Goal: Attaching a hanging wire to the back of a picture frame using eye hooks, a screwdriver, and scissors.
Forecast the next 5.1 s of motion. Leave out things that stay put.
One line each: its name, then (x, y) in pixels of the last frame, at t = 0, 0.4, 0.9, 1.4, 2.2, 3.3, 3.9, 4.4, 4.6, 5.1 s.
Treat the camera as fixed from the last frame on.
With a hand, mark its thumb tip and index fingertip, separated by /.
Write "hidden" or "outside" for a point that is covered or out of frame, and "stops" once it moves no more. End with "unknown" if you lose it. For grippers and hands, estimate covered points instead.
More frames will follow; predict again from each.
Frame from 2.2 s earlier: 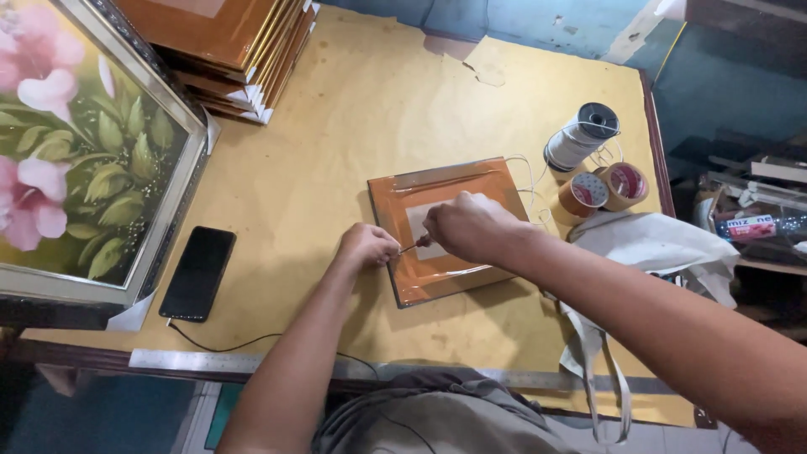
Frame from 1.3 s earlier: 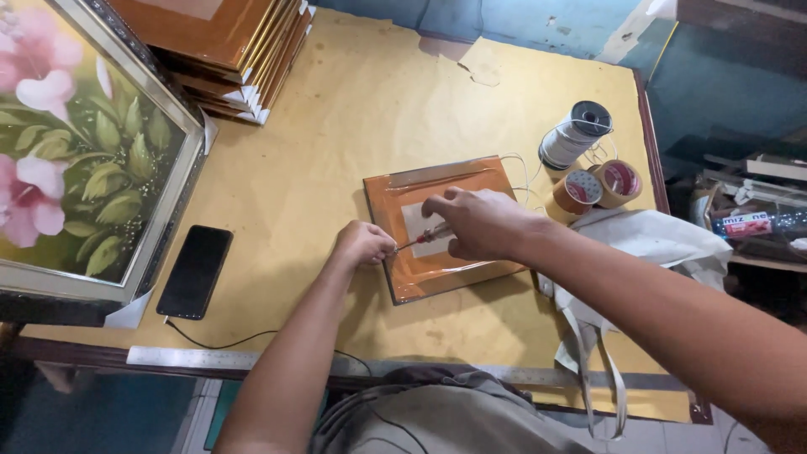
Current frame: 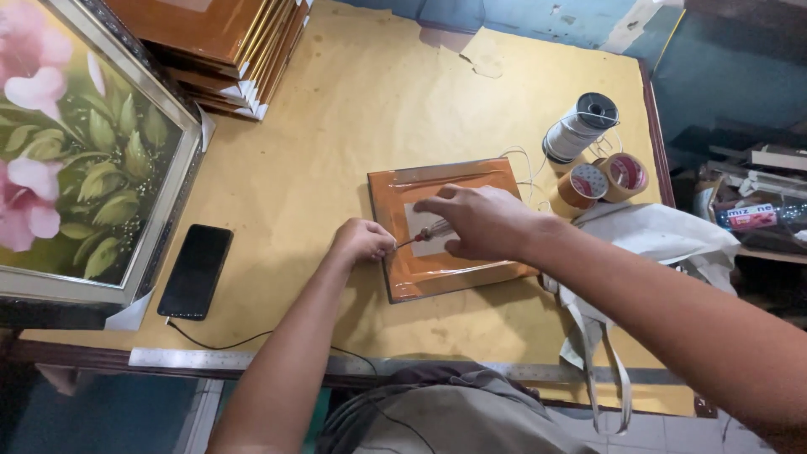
screwdriver with clear and red handle: (426, 235) (418, 234) (423, 239) (427, 242) (418, 241) (416, 247) (421, 250) (424, 250) (419, 246) (429, 257)
right hand: (452, 246)/(419, 207) (419, 224)/(431, 228) (433, 231)/(427, 238) (454, 237)/(429, 240) (430, 237)/(417, 242) (418, 244)/(439, 241) (424, 241)/(428, 250) (434, 247)/(426, 253) (425, 234)/(430, 243) (446, 266)/(431, 267)

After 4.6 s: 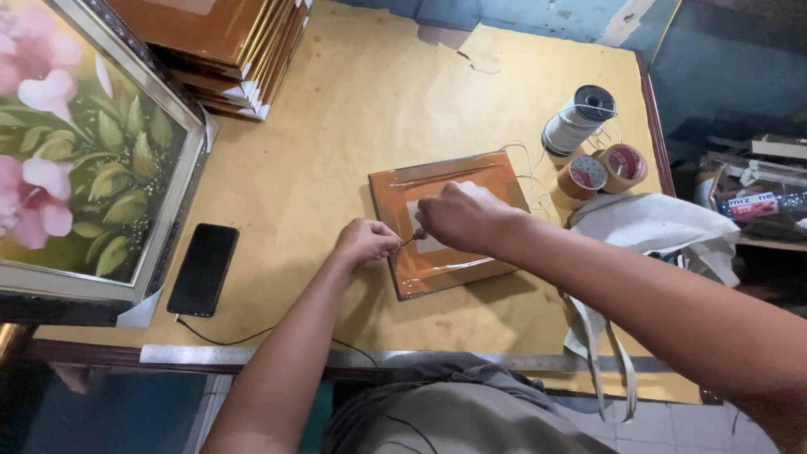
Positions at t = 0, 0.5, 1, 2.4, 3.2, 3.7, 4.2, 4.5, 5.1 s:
left hand: (399, 248)/(398, 243) (397, 247)/(397, 242) (398, 247)/(397, 243) (399, 248)/(397, 243) (395, 248)/(397, 243) (394, 250)/(396, 242) (395, 242)/(393, 240) (389, 252)/(379, 246) (395, 259)/(382, 245)
right hand: (427, 220)/(431, 231) (448, 251)/(433, 254) (440, 241)/(430, 202) (436, 240)/(427, 203) (444, 239)/(429, 207) (425, 223)/(434, 229) (454, 234)/(429, 239) (446, 235)/(428, 241) (401, 232)/(411, 211)

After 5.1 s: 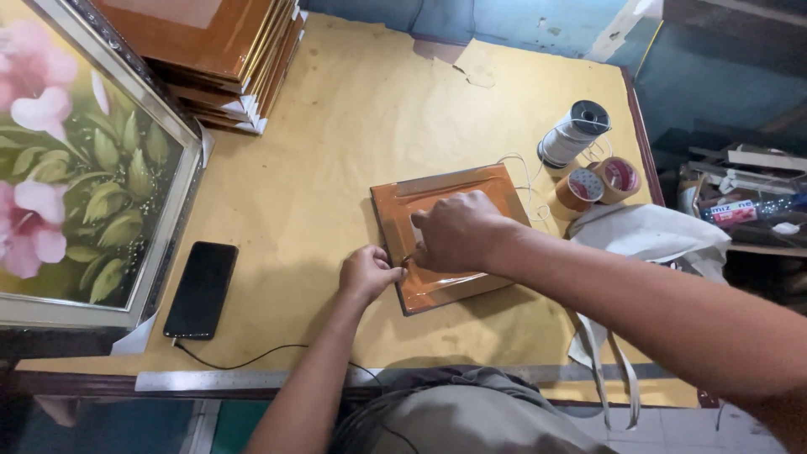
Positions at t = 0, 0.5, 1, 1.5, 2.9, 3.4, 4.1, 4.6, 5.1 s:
screwdriver with clear and red handle: (420, 251) (430, 247) (431, 248) (440, 248) (438, 246) (437, 242) (439, 240) (435, 245) (433, 247)
right hand: (414, 251)/(421, 228) (436, 239)/(440, 248) (451, 250)/(441, 255) (475, 252)/(438, 233) (473, 241)/(445, 248) (438, 235)/(455, 246) (446, 229)/(447, 227) (441, 244)/(442, 241) (452, 249)/(436, 255)

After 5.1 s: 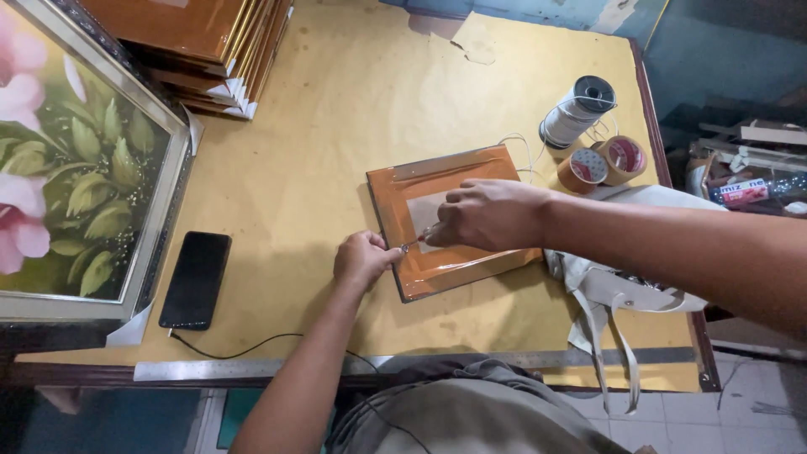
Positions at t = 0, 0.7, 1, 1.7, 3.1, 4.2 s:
screwdriver with clear and red handle: (427, 235) (429, 243) (432, 234) (432, 241) (411, 242) (423, 231)
right hand: (447, 236)/(431, 242) (446, 252)/(428, 256) (439, 234)/(433, 224) (442, 243)/(437, 238) (425, 253)/(414, 252) (428, 229)/(429, 226)

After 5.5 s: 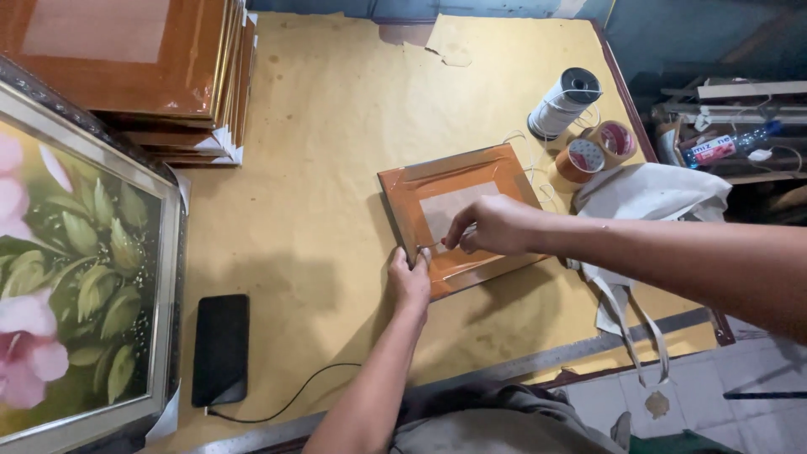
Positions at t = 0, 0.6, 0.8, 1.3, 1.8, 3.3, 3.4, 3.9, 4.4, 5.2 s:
right hand: (462, 245)/(449, 246) (460, 243)/(464, 254) (447, 238)/(436, 234) (461, 255)/(453, 258) (459, 236)/(448, 213) (444, 252)/(436, 247) (443, 252)/(440, 247) (458, 261)/(455, 261) (463, 226)/(468, 221) (486, 223)/(475, 220)

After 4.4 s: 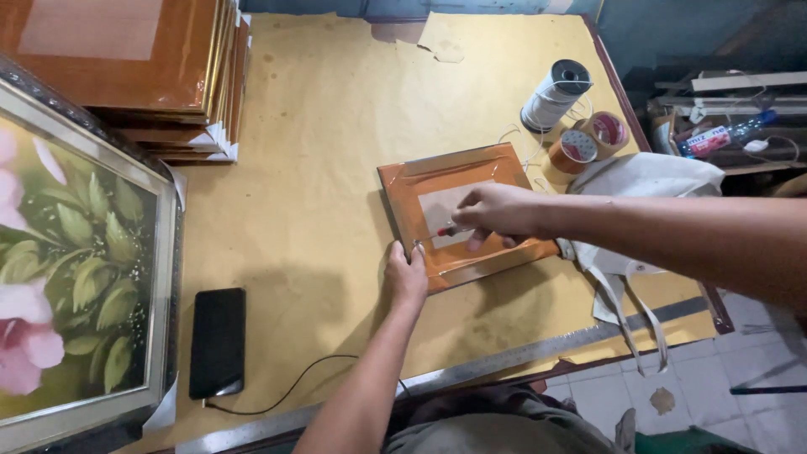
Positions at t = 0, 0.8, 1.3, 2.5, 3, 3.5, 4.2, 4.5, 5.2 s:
screwdriver with clear and red handle: (450, 231) (454, 233) (484, 263) (469, 304) (479, 303) (479, 303) (479, 303) (479, 303) hidden
white hanging cord: (528, 163) (528, 163) (528, 163) (528, 163) (528, 163) (528, 163) (528, 155) (561, 163) (580, 174)
left hand: (415, 248)/(414, 254) (416, 241)/(410, 239) (425, 253)/(406, 226) (418, 246)/(415, 248) (452, 272)/(454, 275) (533, 232)/(526, 263) (607, 228)/(603, 236) (586, 166)/(597, 192) (646, 147)/(638, 150)
right hand: (451, 217)/(458, 213) (474, 215)/(464, 213) (539, 277)/(515, 258) (526, 309)/(514, 294) (555, 289)/(545, 276) (585, 251)/(573, 246) (567, 185)/(565, 183) (618, 179)/(616, 192) (692, 96)/(679, 94)

